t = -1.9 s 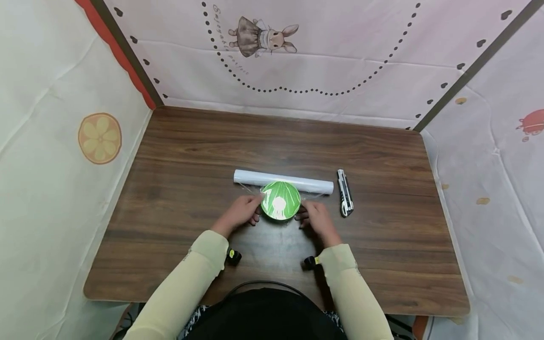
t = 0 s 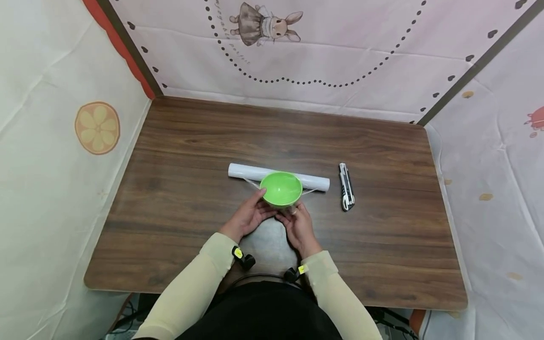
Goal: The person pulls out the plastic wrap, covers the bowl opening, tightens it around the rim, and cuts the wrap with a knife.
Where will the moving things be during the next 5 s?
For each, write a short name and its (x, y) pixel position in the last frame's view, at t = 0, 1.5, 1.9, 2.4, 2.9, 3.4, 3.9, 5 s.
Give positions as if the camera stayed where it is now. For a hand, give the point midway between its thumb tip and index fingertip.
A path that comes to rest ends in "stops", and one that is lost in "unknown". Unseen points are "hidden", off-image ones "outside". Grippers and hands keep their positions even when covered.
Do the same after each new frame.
right hand: (277, 200) (275, 211) (276, 212) (268, 226) (278, 213) (284, 199) (281, 200) (280, 197)

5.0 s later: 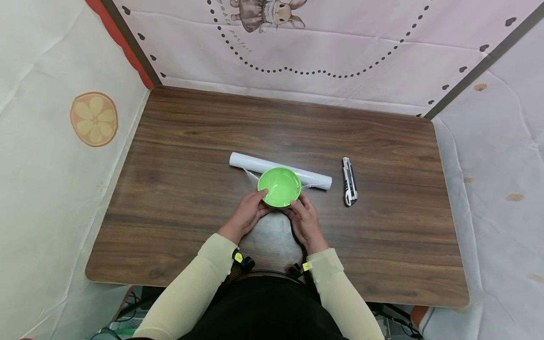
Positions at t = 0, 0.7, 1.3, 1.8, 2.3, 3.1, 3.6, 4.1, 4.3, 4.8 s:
left hand: (259, 189) (259, 184) (255, 190) (253, 194) (253, 196) (251, 197) (249, 196) (248, 194) (247, 190) (249, 181)
right hand: (281, 192) (283, 192) (281, 194) (279, 199) (279, 201) (299, 171) (284, 174) (282, 175) (284, 174) (292, 173)

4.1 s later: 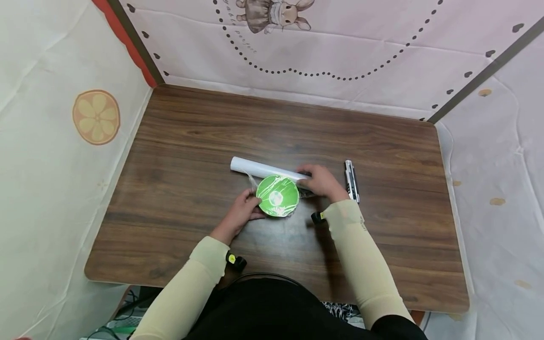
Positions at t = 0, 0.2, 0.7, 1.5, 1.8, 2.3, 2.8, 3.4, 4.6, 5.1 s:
green bowl: (277, 195) (277, 195) (280, 189) (278, 184) (275, 181) (276, 174) (274, 170) stops
roll of plastic wrap: (281, 175) (282, 174) (289, 168) (298, 174) (298, 174) (306, 171) stops
left hand: (251, 195) (250, 192) (251, 182) (254, 170) (252, 166) (255, 157) (254, 152) (247, 149) (250, 155) (248, 154)
right hand: (285, 176) (286, 176) (295, 175) (300, 180) (297, 183) (302, 180) (299, 181) (302, 177) (299, 175) (297, 176)

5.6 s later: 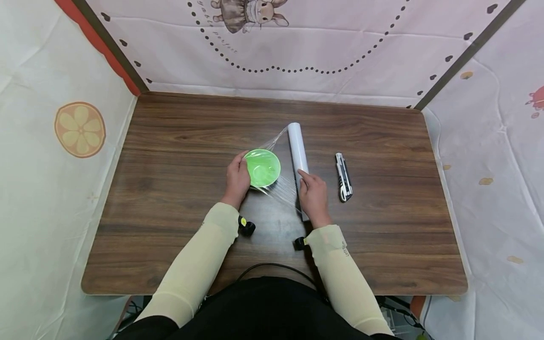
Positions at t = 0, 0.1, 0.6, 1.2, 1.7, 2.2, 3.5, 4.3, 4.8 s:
black and silver utility knife: (343, 178) (343, 178) (343, 178) (343, 178) (343, 178) (343, 178) (345, 176) (348, 171) (351, 169)
right hand: (289, 173) (290, 173) (290, 172) (293, 172) (293, 173) (292, 173) (335, 177) (335, 176) (335, 171)

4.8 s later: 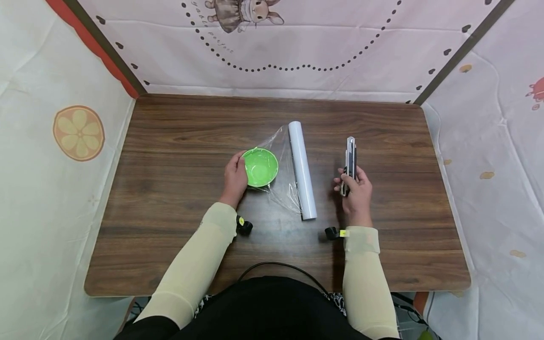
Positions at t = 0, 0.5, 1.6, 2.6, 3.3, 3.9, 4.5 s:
black and silver utility knife: (349, 166) (346, 165) (344, 171) (343, 172) (336, 170) (322, 163) (317, 160)
left hand: (235, 154) (235, 154) (235, 155) (235, 155) (234, 154) (237, 151) (240, 143)
right hand: (334, 169) (333, 166) (330, 167) (336, 165) (326, 159) (311, 150) (305, 146)

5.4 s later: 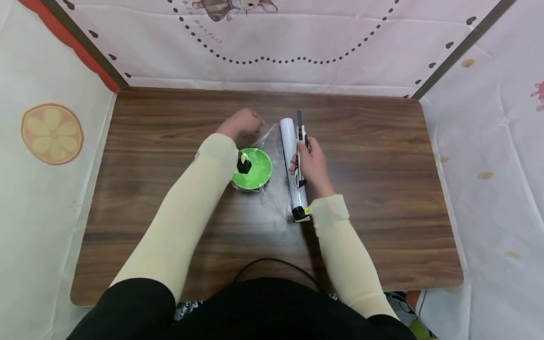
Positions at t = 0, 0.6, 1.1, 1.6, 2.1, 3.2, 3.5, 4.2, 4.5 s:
green bowl: (252, 169) (252, 169) (252, 169) (252, 169) (252, 169) (262, 175) stops
black and silver utility knife: (302, 155) (293, 154) stops
left hand: (247, 126) (258, 132) (262, 130) (261, 131) (260, 130) (259, 131) (259, 132) stops
right hand: (287, 142) (278, 141) (277, 146) (277, 142) (276, 143) (277, 152) (276, 151) (280, 151) (280, 153)

